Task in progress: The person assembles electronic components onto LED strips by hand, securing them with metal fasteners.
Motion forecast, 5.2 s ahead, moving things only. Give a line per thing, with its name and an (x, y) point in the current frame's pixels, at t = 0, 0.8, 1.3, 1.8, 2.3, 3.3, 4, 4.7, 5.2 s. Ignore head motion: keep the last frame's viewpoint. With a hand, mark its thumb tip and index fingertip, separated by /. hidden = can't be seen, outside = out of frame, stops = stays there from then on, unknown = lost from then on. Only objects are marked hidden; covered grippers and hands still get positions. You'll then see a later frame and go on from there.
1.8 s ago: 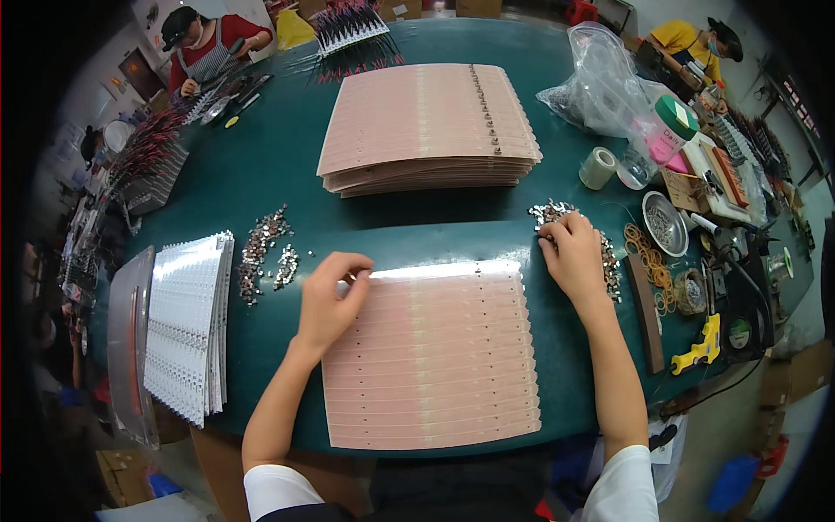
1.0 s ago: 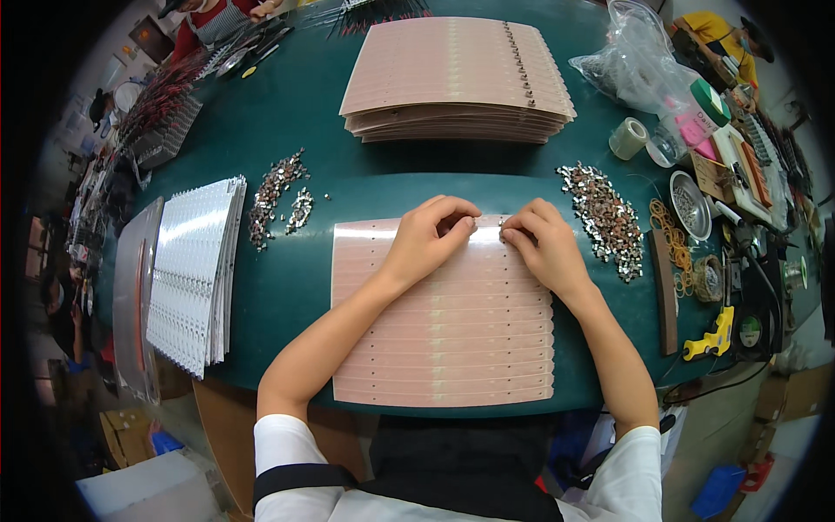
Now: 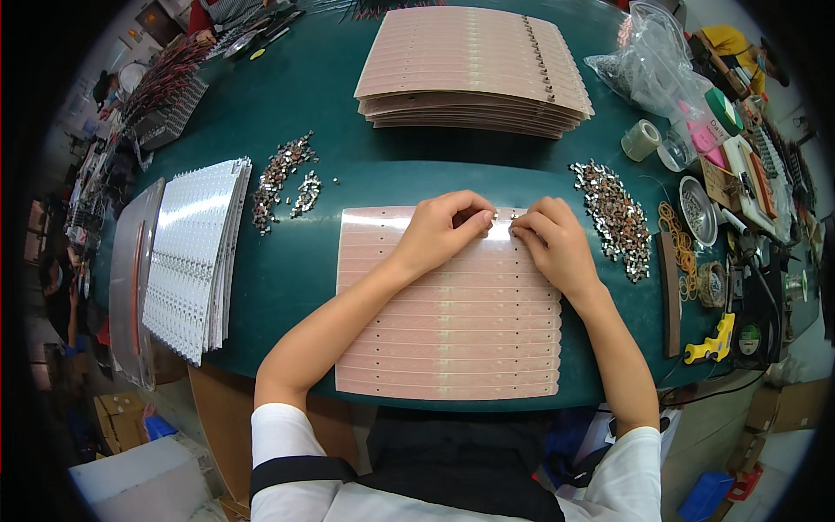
pink LED strip panel: (449, 304) (449, 304) (449, 304) (449, 304) (449, 304) (449, 304) (449, 304) (446, 288) (446, 282)
left hand: (488, 217)/(489, 215) (496, 230)/(493, 233) (490, 218)/(491, 221) (494, 220)/(491, 226) (492, 220)/(491, 224) (493, 221)/(490, 227) (491, 220)/(488, 224) (481, 215)/(487, 199) (480, 215)/(488, 200)
right hand: (519, 231)/(521, 227) (520, 234)/(522, 224) (522, 240)/(523, 236) (523, 240)/(526, 235) (589, 209)/(594, 205) (524, 257)/(528, 250) (546, 243)/(545, 232) (517, 253)/(518, 248) (514, 249)/(516, 245)

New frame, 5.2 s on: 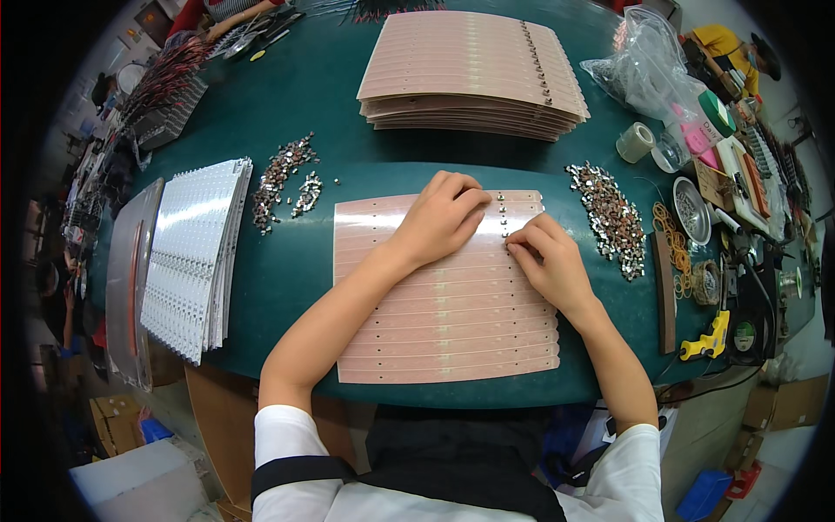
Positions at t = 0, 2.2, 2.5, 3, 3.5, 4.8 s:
left hand: (479, 215)/(487, 200) (487, 191)/(495, 184) (479, 190)/(485, 181) (459, 385)/(495, 336) (468, 368)/(501, 328) (487, 307)/(511, 270)
right hand: (513, 248)/(514, 245) (518, 250)/(523, 247) (513, 253)/(520, 250) (517, 254)/(523, 250) (514, 256)/(520, 250) (573, 218)/(572, 214)

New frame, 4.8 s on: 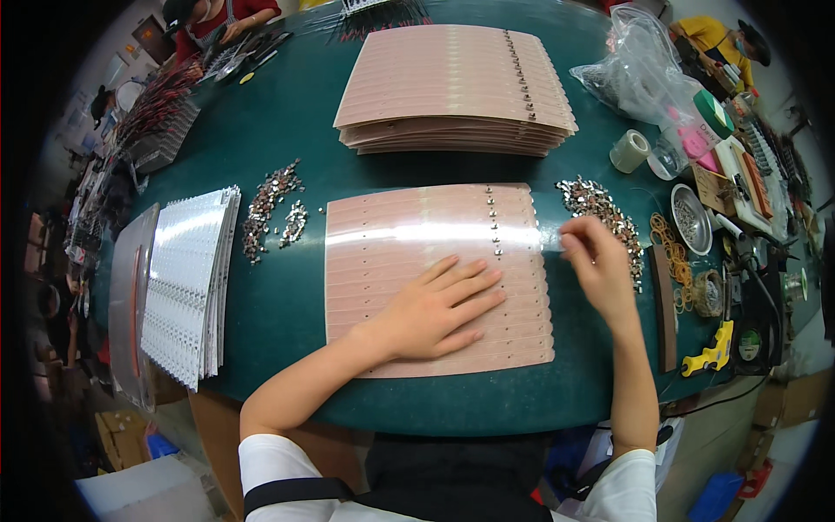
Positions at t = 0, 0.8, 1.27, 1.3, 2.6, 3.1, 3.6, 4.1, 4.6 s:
left hand: (477, 334)/(500, 295) (459, 330)/(482, 299) unknown
right hand: (565, 238)/(563, 233) (506, 276)/(509, 268) (506, 275)/(508, 270) (506, 275)/(509, 270) (512, 283)/(512, 276) (510, 286)/(511, 280) (509, 286)/(511, 280) (504, 288)/(506, 284) (587, 248)/(597, 244)

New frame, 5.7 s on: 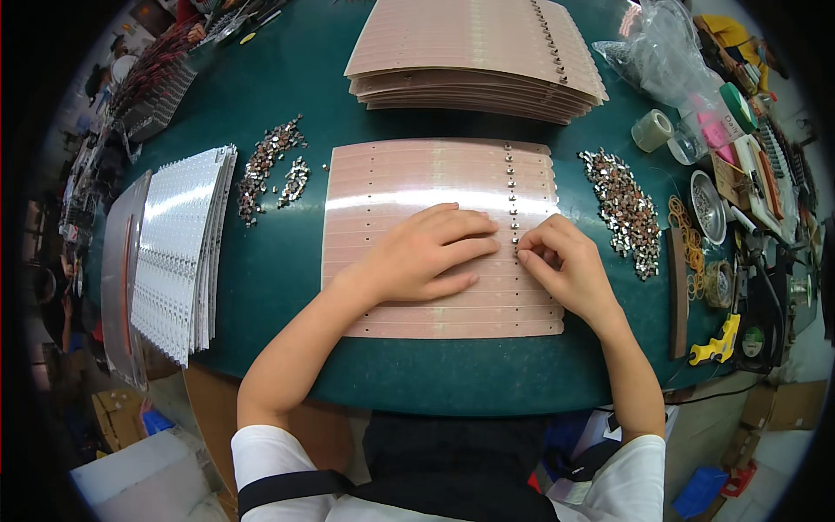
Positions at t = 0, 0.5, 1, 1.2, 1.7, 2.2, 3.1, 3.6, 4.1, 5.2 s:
small metal fastener: hidden hidden hidden hidden hidden hidden hidden (550, 236) hidden (516, 270)
left hand: (471, 275)/(495, 245) (469, 277)/(497, 245) (471, 273)/(492, 246) (476, 261)/(495, 234) (487, 261)/(502, 231) (474, 251)/(497, 221) stops
right hand: (524, 256)/(526, 249) (540, 254)/(541, 247) (603, 214)/(608, 211) (604, 210)/(607, 205) (569, 248)/(567, 244) (536, 258)/(538, 250) (543, 243)/(541, 233) (555, 243)/(555, 232) unknown

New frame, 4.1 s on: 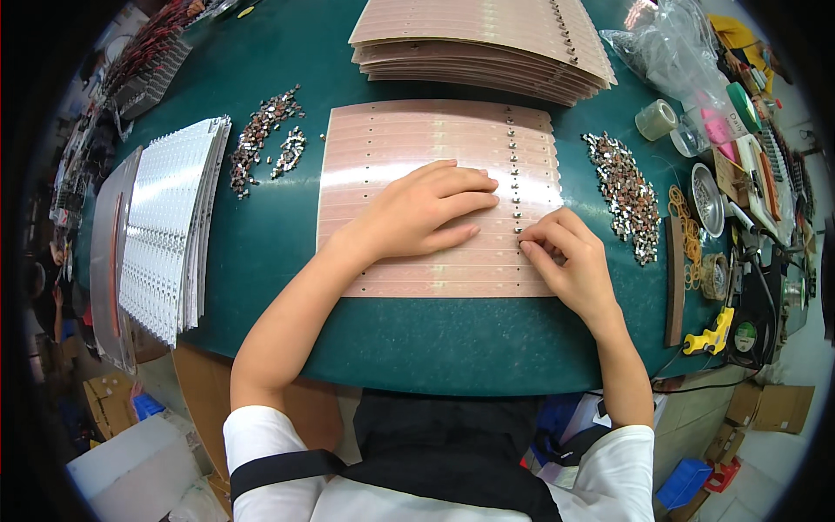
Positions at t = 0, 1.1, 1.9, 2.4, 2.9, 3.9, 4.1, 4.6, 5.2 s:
small metal fastener: hidden (614, 204) (540, 248) (521, 260) stops

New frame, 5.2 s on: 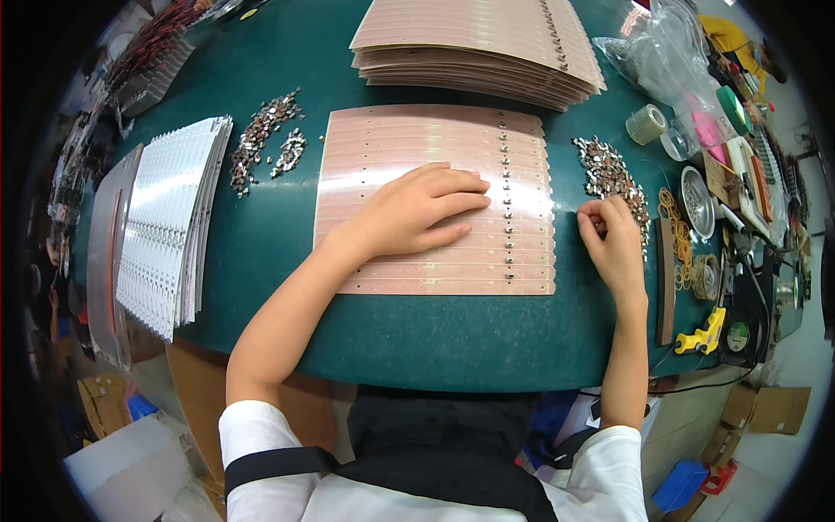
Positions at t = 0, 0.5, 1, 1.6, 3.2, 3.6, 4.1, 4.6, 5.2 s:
pink LED strip panel: (437, 197) (437, 197) (437, 197) (437, 197) (421, 204) (338, 140) (451, 73) (474, 165) (519, 39)
left hand: (464, 225)/(486, 198) (466, 228)/(489, 201) (467, 225)/(485, 201) (464, 227)/(486, 200) (311, 237)/(325, 217) (177, 336)/(173, 240) (539, 284)/(530, 239) (334, 251)/(368, 216) (356, 78)/(381, 63)
right hand: (582, 217)/(586, 214) (592, 210)/(601, 207) (526, 286)/(529, 282) (517, 294)/(523, 288) (562, 228)/(553, 203) (567, 233)/(550, 215) (600, 253)/(577, 179) (649, 235)/(617, 169) (663, 193)/(608, 164)

